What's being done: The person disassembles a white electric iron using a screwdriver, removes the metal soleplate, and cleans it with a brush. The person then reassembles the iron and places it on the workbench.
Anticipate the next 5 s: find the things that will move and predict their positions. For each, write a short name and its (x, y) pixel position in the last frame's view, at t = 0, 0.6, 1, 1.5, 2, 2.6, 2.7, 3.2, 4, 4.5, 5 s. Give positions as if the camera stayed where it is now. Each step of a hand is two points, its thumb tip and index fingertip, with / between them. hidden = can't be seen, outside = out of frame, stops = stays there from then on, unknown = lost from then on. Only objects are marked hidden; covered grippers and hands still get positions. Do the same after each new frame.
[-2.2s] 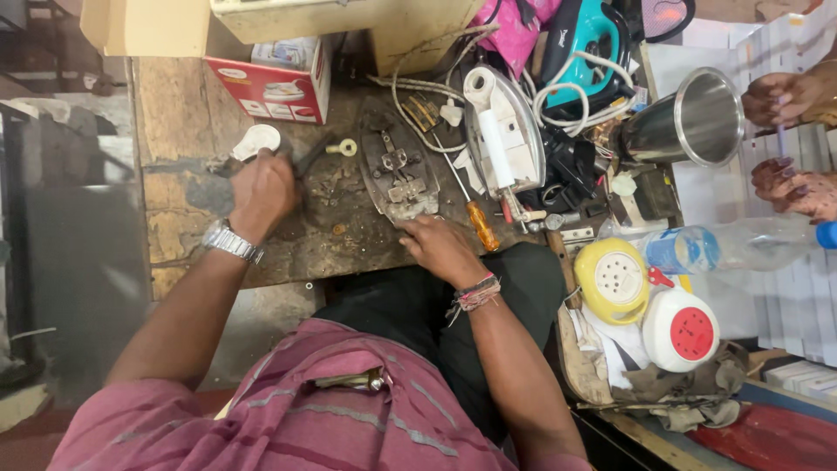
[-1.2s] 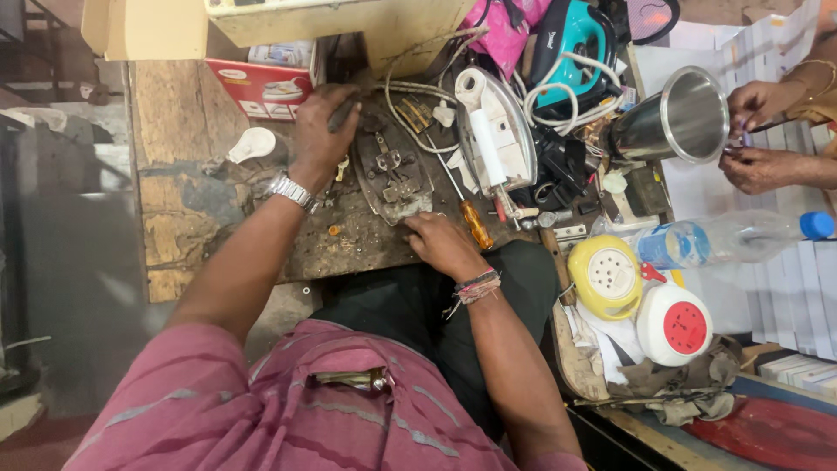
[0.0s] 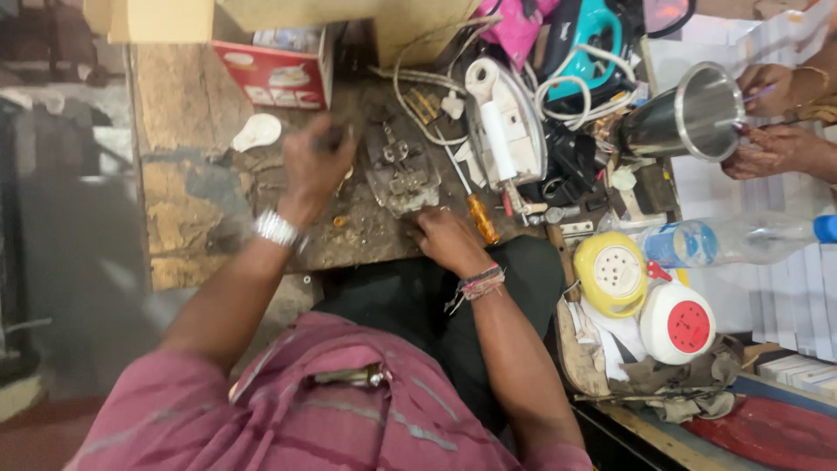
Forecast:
dark-handled brush: (332, 137) (344, 150) (343, 166) (348, 142) (362, 160) (367, 92) (387, 70) (425, 104) (453, 143) (446, 159) (461, 165)
metal iron soleplate: (399, 162) (401, 160) (401, 161) (399, 159) (400, 168) (395, 164) (393, 164) (394, 165) (394, 173) (400, 176) (397, 183)
left hand: (355, 140)/(347, 134) (365, 148)/(351, 143) (362, 169)/(349, 166) (368, 141)/(357, 131) (382, 158)/(378, 147) (383, 95)/(386, 69) (397, 82)/(402, 69) (420, 120)/(416, 100) (445, 152)/(448, 140) (439, 157)/(434, 147) (439, 177)/(440, 166)
right hand: (412, 234)/(409, 221) (416, 229)/(413, 216) (416, 231)/(420, 223) (418, 228)/(411, 214) (415, 231)/(413, 216) (422, 224)/(422, 208) (422, 224)/(422, 208) (422, 225)/(421, 209) (428, 215)/(427, 203) (437, 188)/(440, 165) (438, 191)/(444, 170)

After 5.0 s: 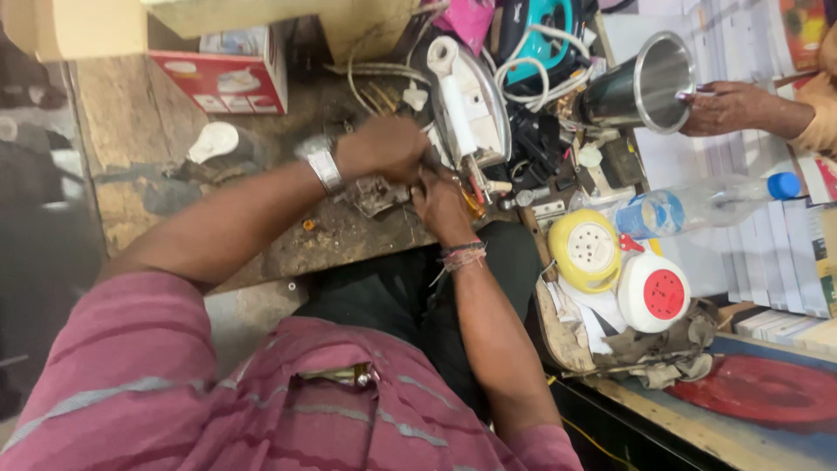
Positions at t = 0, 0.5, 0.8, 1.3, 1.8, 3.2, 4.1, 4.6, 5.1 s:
dark-handled brush: (430, 157) (405, 137) (390, 141) (422, 129) (391, 114) (393, 98) (398, 178) (422, 173) (450, 179)
metal iron soleplate: (369, 181) (371, 176) (372, 177) (372, 176) (370, 172) (370, 168) (359, 145) (357, 152) (362, 165)
left hand: (410, 171)/(410, 160) (398, 153)/(397, 146) (368, 164)/(359, 158) (419, 149)/(408, 138) (391, 149)/(365, 147) (399, 105)/(392, 100) (404, 164)/(397, 152) (426, 186)/(429, 167) (342, 102)/(333, 85)
right hand: (411, 185)/(415, 163) (412, 188)/(414, 170) (416, 192)/(415, 175) (413, 188)/(413, 174) (414, 189)/(415, 172) (417, 192)/(421, 171) (413, 190)/(414, 167) (413, 190)/(422, 148) (421, 166)/(430, 151)

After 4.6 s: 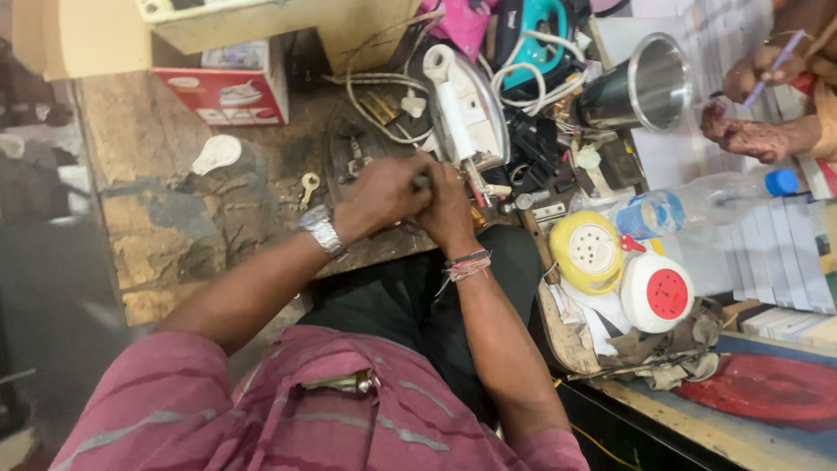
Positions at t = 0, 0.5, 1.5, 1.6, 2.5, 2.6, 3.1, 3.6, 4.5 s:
dark-handled brush: (422, 179) (451, 184) (317, 151) (321, 142) (345, 123) (342, 144) (334, 158) (347, 189) (378, 229)
metal iron soleplate: (357, 160) (362, 173) (360, 192) (358, 190) (358, 163) (356, 158) (356, 147) stops
left hand: (427, 192)/(429, 173) (341, 111)/(332, 95) (377, 243)/(363, 224) (377, 242)/(365, 236) (373, 209)/(360, 205) (370, 208)/(355, 203) (320, 209)/(308, 210) (296, 191)/(286, 199) (314, 197)/(311, 194)
right hand: (414, 196)/(422, 154) (421, 172)/(429, 157) (318, 163)/(315, 147) (326, 157)/(320, 138) (327, 121)/(334, 107) (328, 137)/(331, 123) (330, 166)/(327, 153) (341, 188)/(333, 169) (372, 226)/(368, 208)

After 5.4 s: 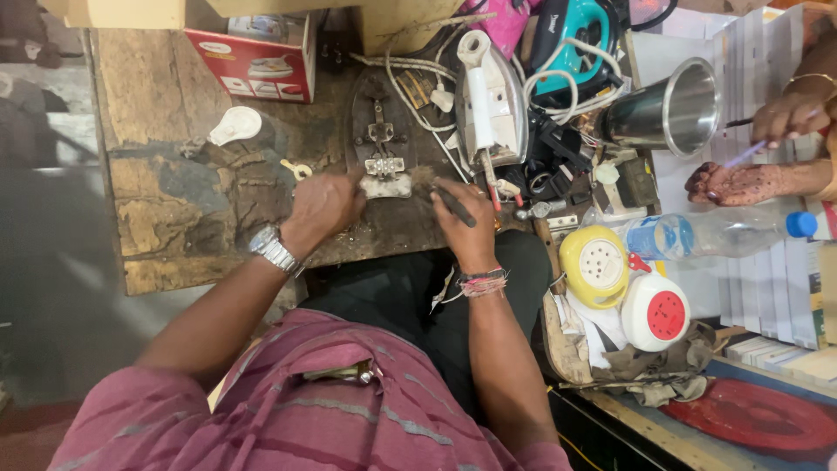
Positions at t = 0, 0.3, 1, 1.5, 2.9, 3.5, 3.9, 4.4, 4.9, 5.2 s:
dark-handled brush: (445, 198) (445, 188) (376, 231) (416, 222) (405, 210) (383, 224) (426, 216) (425, 204) (435, 205) (382, 218)
left hand: (357, 192)/(357, 178) (360, 212)/(354, 200) (343, 181)/(336, 173) (341, 174)/(337, 173) (341, 173)/(342, 162) (338, 167)/(333, 158) (353, 183)/(352, 163) (361, 203)/(357, 168) (348, 195)/(353, 152) (325, 164)/(328, 140)
right hand: (430, 197)/(434, 182) (429, 183)/(435, 170) (378, 234)/(369, 209) (409, 218)/(402, 196) (392, 212)/(391, 192) (371, 219)/(370, 200) (415, 215)/(416, 198) (416, 202)/(420, 188) (422, 196)/(425, 182) (373, 222)/(372, 201)

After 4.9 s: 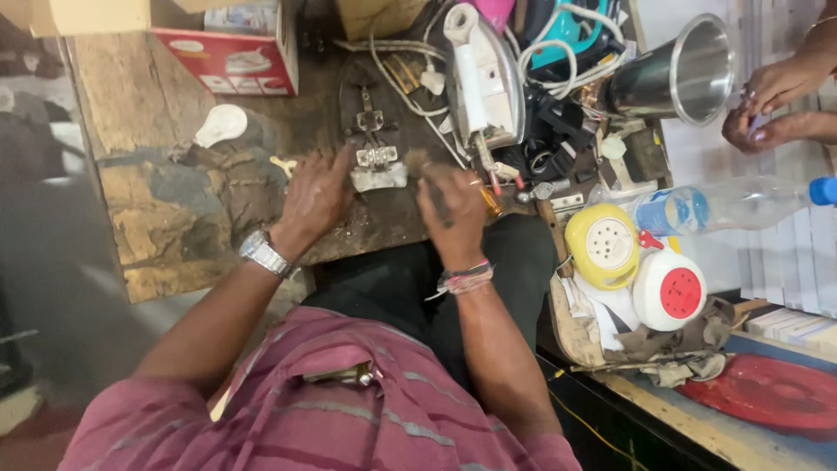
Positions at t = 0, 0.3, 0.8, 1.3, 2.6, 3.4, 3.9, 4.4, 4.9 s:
dark-handled brush: (433, 192) (381, 210) (435, 195) (429, 187) (401, 143) (382, 143) (370, 131) (362, 147) (364, 170)
left hand: (346, 187)/(347, 144) (319, 158)/(320, 133) (332, 166)/(327, 159) (357, 183)/(350, 130) (361, 205)/(351, 204) (374, 217)/(375, 200) (359, 197)/(357, 191) (357, 201)/(352, 195) (354, 205)/(343, 196)
right hand: (420, 184)/(422, 170) (372, 214)/(369, 193) (419, 199)/(416, 181) (420, 183)/(425, 168) (378, 148)/(379, 133) (370, 144)/(374, 125) (365, 134)/(363, 116) (356, 139)/(348, 127) (357, 166)/(350, 153)

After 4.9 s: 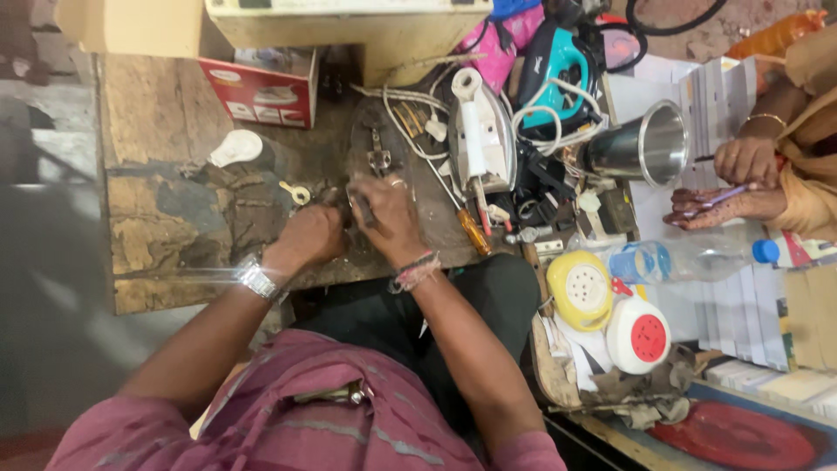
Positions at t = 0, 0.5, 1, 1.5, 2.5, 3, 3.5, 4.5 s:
dark-handled brush: (361, 201) (352, 220) (381, 192) (423, 193) (425, 203) (432, 203) (478, 189) (447, 154)
metal iron soleplate: (381, 160) (381, 160) (381, 160) (381, 160) (381, 160) (381, 160) (381, 160) (380, 181)
left hand: (346, 234)/(335, 225) (341, 246)/(331, 242) (308, 180)/(298, 178) (309, 171)/(294, 179) (313, 194)/(319, 181) (339, 188)/(329, 185) (340, 181)/(324, 186) (387, 221)/(383, 219)
right hand: (354, 198)/(350, 184) (361, 233)/(349, 208) (371, 192)/(375, 175) (400, 188)/(406, 178) (414, 202)/(418, 196) (423, 202)/(428, 196) (469, 186)/(477, 174) (429, 147)/(433, 139)

